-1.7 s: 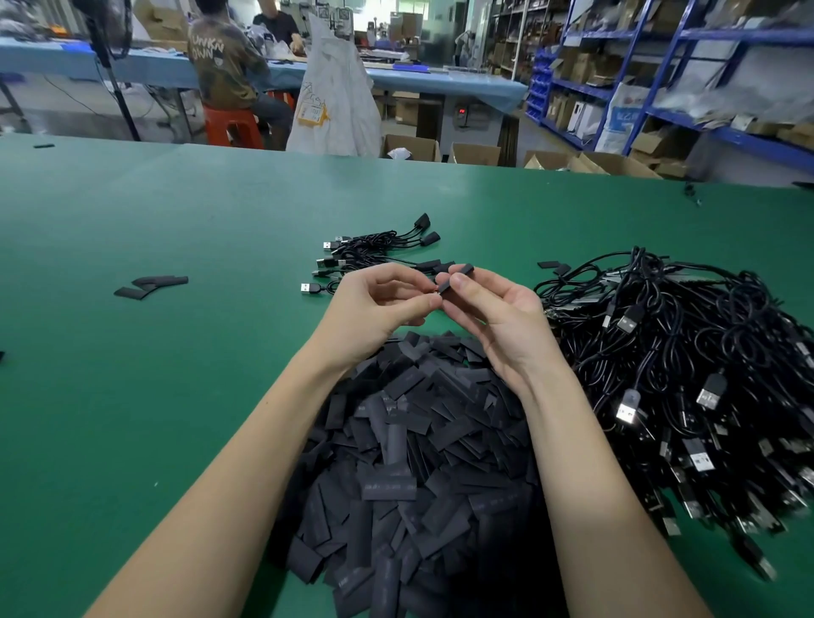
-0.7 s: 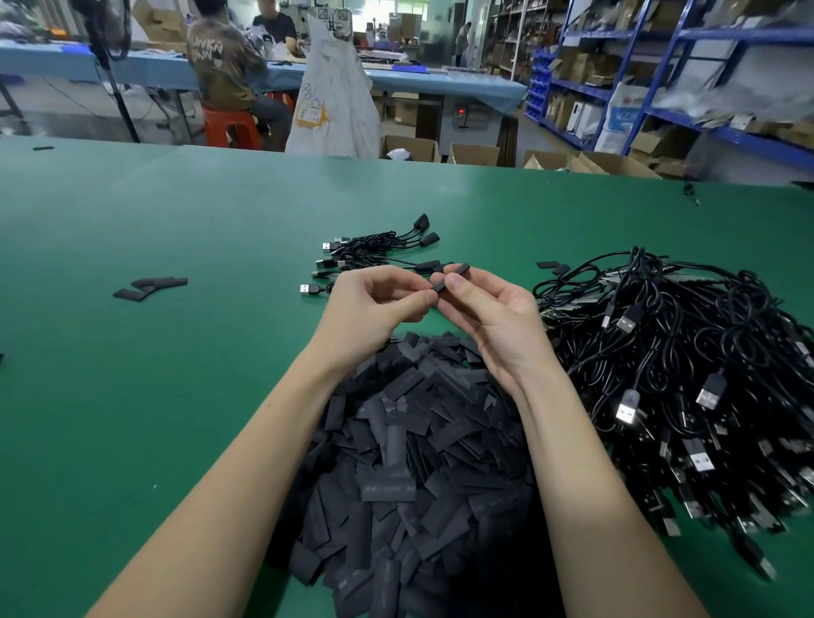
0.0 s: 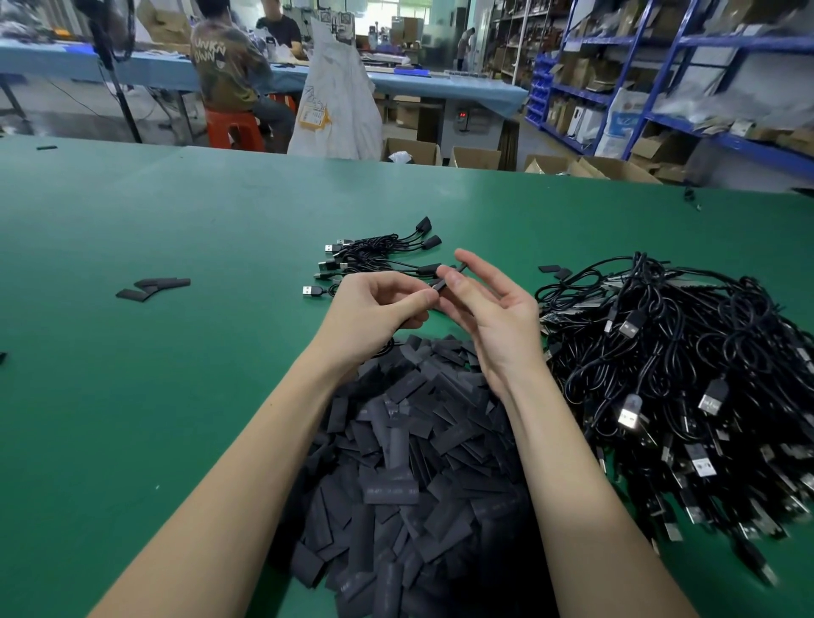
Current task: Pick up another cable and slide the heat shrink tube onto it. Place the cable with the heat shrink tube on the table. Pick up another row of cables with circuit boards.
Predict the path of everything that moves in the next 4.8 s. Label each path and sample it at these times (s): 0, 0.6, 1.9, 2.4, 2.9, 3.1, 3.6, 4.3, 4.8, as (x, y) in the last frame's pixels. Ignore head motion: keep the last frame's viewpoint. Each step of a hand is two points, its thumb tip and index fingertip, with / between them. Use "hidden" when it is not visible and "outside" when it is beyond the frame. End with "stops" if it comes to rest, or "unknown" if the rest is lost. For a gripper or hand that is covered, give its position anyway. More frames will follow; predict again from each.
black USB cable: (384, 345) (411, 246) (402, 277) hidden hidden hidden hidden hidden hidden
black heat shrink tube: (448, 278) (462, 246) (482, 271) stops
row of circuit boards with cables: (600, 305) (600, 305) (600, 305) (600, 305) (610, 284) (629, 283) (644, 282) (661, 227) (643, 162)
left hand: (433, 294)/(435, 297) (390, 248)/(402, 245) (448, 274)/(441, 272) (644, 248)/(607, 269) (636, 251)/(627, 271) (639, 273)/(639, 288) (659, 275)/(639, 270) (657, 204)/(653, 210) (681, 128)/(696, 120)
right hand: (447, 277)/(454, 254) (496, 278)/(493, 272) (471, 305)/(466, 308) (510, 315)/(516, 326) (644, 250)/(649, 247) (677, 261)/(662, 288) (653, 286)/(670, 278) (666, 244)/(692, 239) (696, 171)/(724, 164)

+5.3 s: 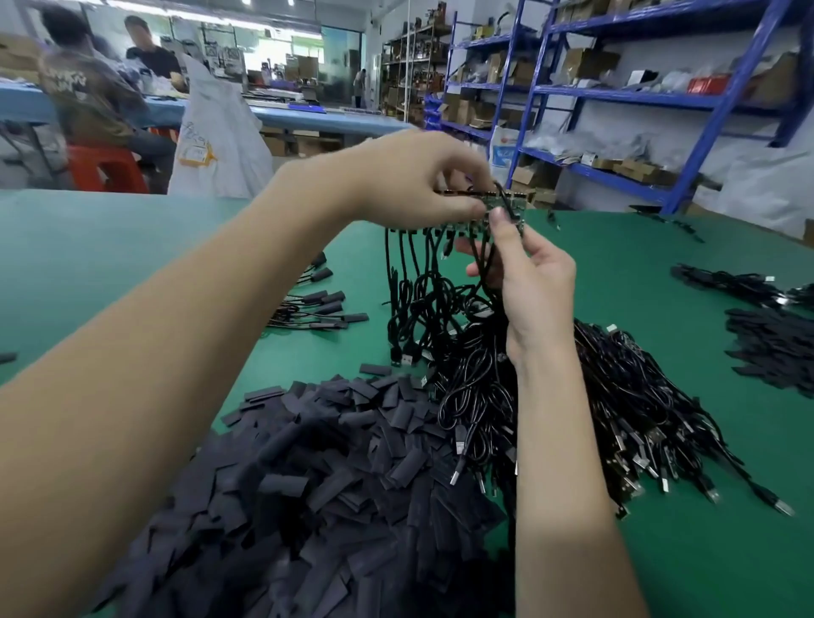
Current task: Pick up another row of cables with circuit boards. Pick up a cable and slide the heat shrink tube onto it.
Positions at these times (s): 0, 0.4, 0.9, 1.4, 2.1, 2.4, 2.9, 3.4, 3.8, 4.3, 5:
row of circuit boards with cables: (445, 229) (364, 217) (273, 278) (285, 346) (252, 305) (254, 300) (245, 310) (232, 323) (217, 330) (166, 360) (146, 365)
black USB cable: hidden hidden hidden hidden hidden hidden hidden hidden (320, 351) (333, 374) (301, 380)
left hand: (485, 203)/(489, 202) (326, 213)/(283, 184) (249, 269)/(263, 267) (279, 289)/(292, 306) (228, 267)/(239, 286) (217, 272)/(229, 285) (249, 229)/(248, 246) (325, 229)/(301, 288) (316, 230)/(287, 299) (235, 254)/(199, 303) (280, 261)/(281, 271)
right hand: (493, 213)/(477, 222) (438, 213)/(428, 218) (349, 266)/(351, 269) (391, 239)/(337, 294) (370, 260)/(308, 296) (360, 254)/(350, 263) (324, 289)/(332, 286) (321, 294)/(322, 292) (326, 281)/(327, 282) (353, 271)/(355, 278) (329, 284)/(335, 287)

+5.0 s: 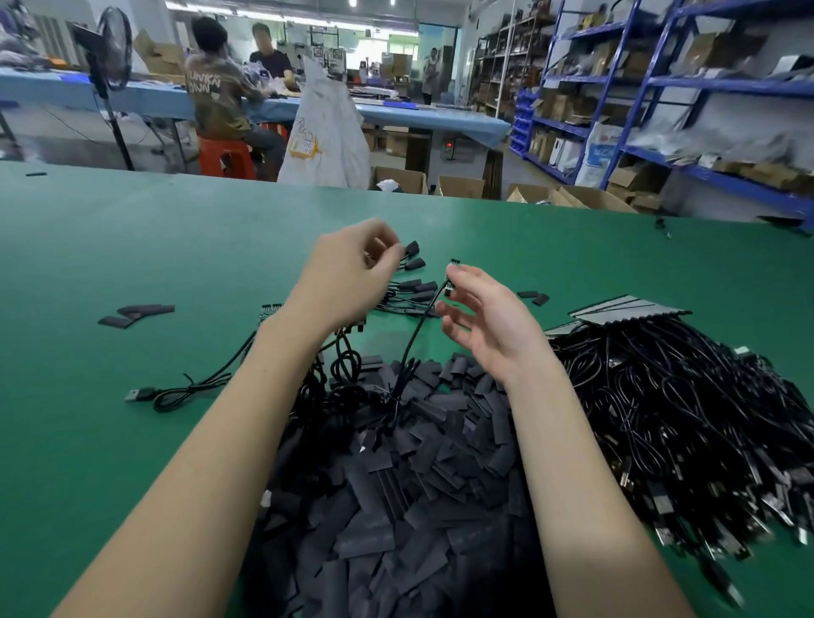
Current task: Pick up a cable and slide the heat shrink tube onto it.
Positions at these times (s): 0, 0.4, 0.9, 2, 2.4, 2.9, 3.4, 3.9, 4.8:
black USB cable: (407, 357) (430, 300) (410, 306) (425, 322) (429, 326) (427, 326) (425, 326) (428, 322) (443, 296)
black heat shrink tube: hidden hidden (456, 369) (460, 309) (465, 297) (483, 288) (478, 291) (487, 286) (480, 275)
left hand: (401, 244)/(400, 254) (443, 297)/(433, 295) (430, 295)/(408, 309) (435, 326)/(429, 320) (440, 330)/(433, 327) (454, 330)/(444, 328) (451, 330)/(441, 326) (459, 328)/(445, 324) (452, 301)/(443, 296)
right hand: (442, 270)/(447, 273) (447, 273)/(443, 288) (464, 373)/(441, 364) (463, 310)/(456, 297) (461, 303)/(456, 290) (481, 293)/(475, 282) (476, 296)/(468, 286) (484, 292)/(477, 281) (479, 274)/(470, 272)

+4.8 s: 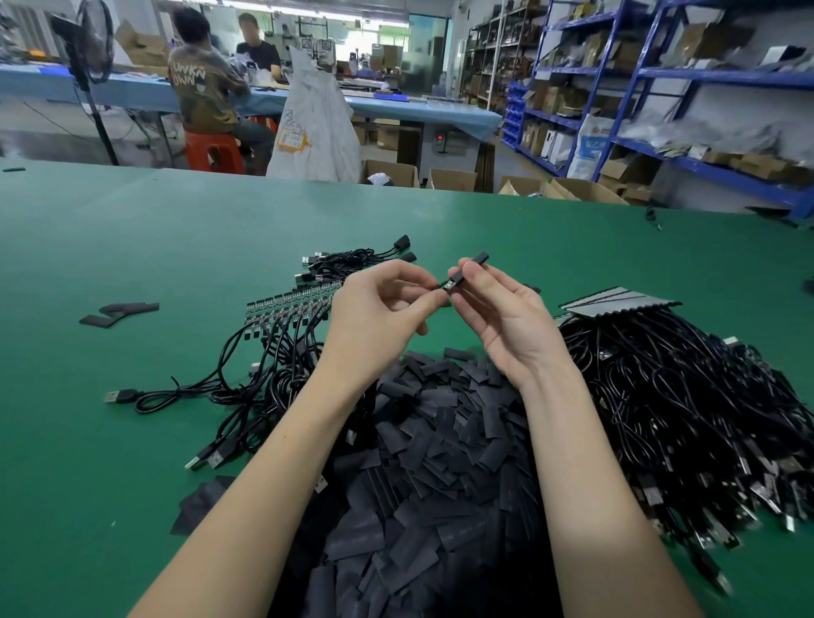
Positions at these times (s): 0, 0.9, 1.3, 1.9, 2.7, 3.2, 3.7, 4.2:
black USB cable: (432, 291) (379, 379) (378, 384) (412, 348) (395, 366) stops
black heat shrink tube: (469, 269) (451, 262) (450, 262) (488, 257) (457, 264) (456, 266) (451, 266) (449, 264)
left hand: (442, 296)/(432, 291) (434, 286)/(432, 291) (434, 286)/(433, 292) (435, 309)/(438, 315) (444, 295)/(443, 297) (445, 297)/(442, 300) (441, 293)/(438, 297) (442, 292)/(438, 295)
right hand: (468, 268)/(460, 265) (451, 259)/(456, 235) (444, 261)/(451, 239) (483, 255)/(492, 239) (455, 260)/(460, 240) (456, 267)/(460, 238) (446, 275)/(453, 241) (446, 276)/(451, 241)

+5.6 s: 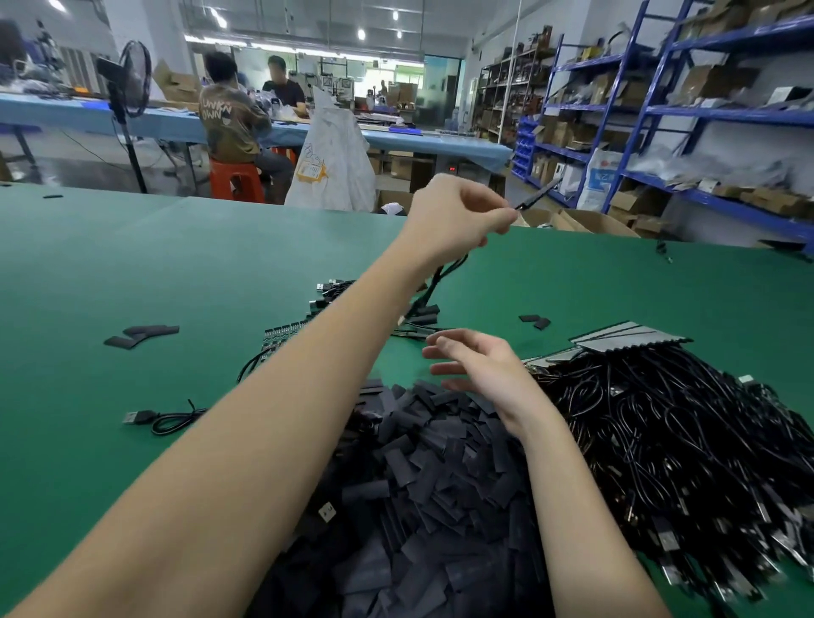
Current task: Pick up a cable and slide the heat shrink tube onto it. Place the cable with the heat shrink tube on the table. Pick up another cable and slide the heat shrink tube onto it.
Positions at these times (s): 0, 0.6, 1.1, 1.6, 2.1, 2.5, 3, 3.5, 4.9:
row of circuit boards with cables: (286, 342) (299, 355) (307, 364) (308, 358) (305, 367) (298, 382) (288, 357) stops
black USB cable: (439, 274) (389, 319) (373, 316) (373, 316) (373, 316) (373, 316) (373, 316) hidden hidden
black heat shrink tube: (539, 195) (427, 310) (423, 312) (423, 312) (423, 312) (423, 312) hidden hidden hidden
black USB cable: hidden hidden hidden hidden (338, 383) (347, 368) (393, 372) (371, 396) (375, 410)
left hand: (511, 211)/(510, 219) (408, 308)/(406, 297) (369, 283)/(361, 308) (342, 300)/(328, 331) (357, 284)/(323, 328) (342, 299)/(318, 344) (379, 285)/(380, 294) (414, 319)/(418, 314) (426, 339)/(430, 333)
right hand: (440, 339)/(427, 341) (438, 341)/(425, 346) (377, 328)/(373, 332) (355, 319)/(357, 325) (348, 333)/(352, 329) (382, 327)/(387, 323) (430, 299)/(435, 297) (438, 325)/(440, 333) (457, 332)/(456, 305)

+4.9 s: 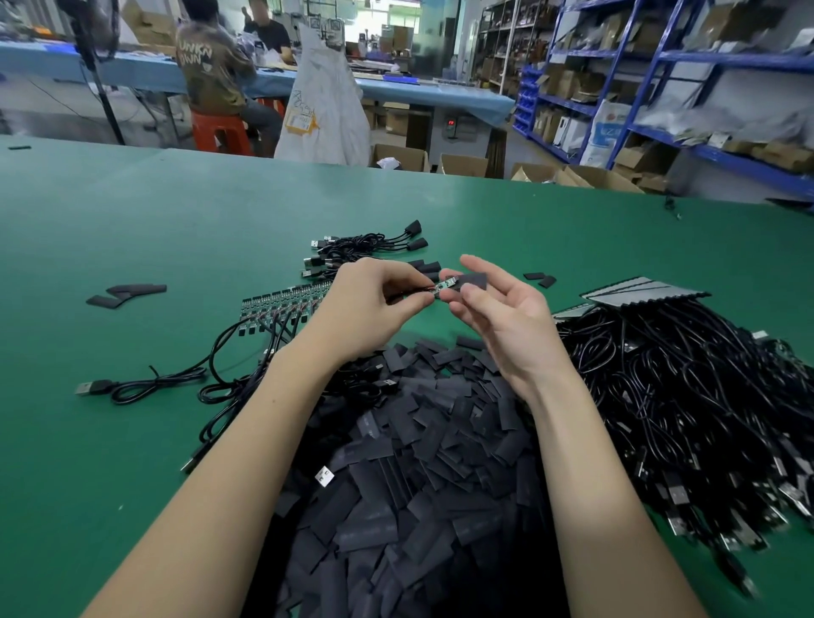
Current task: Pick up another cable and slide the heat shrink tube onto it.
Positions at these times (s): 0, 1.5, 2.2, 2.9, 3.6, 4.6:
black USB cable: (375, 370) (376, 370) (391, 335) (396, 336) (403, 335) (377, 279)
black heat shrink tube: (469, 282) (467, 276) (462, 268) (457, 272) (460, 269) (432, 268)
left hand: (429, 295)/(433, 289) (438, 295)/(444, 291) (440, 287)/(437, 281) (441, 290)/(438, 286) (438, 297)/(433, 280) (421, 256)/(415, 245)
right hand: (462, 288)/(460, 259) (464, 284)/(460, 276) (454, 275)/(453, 271) (453, 273)/(463, 254) (457, 267)/(480, 243) (462, 290)/(453, 289)

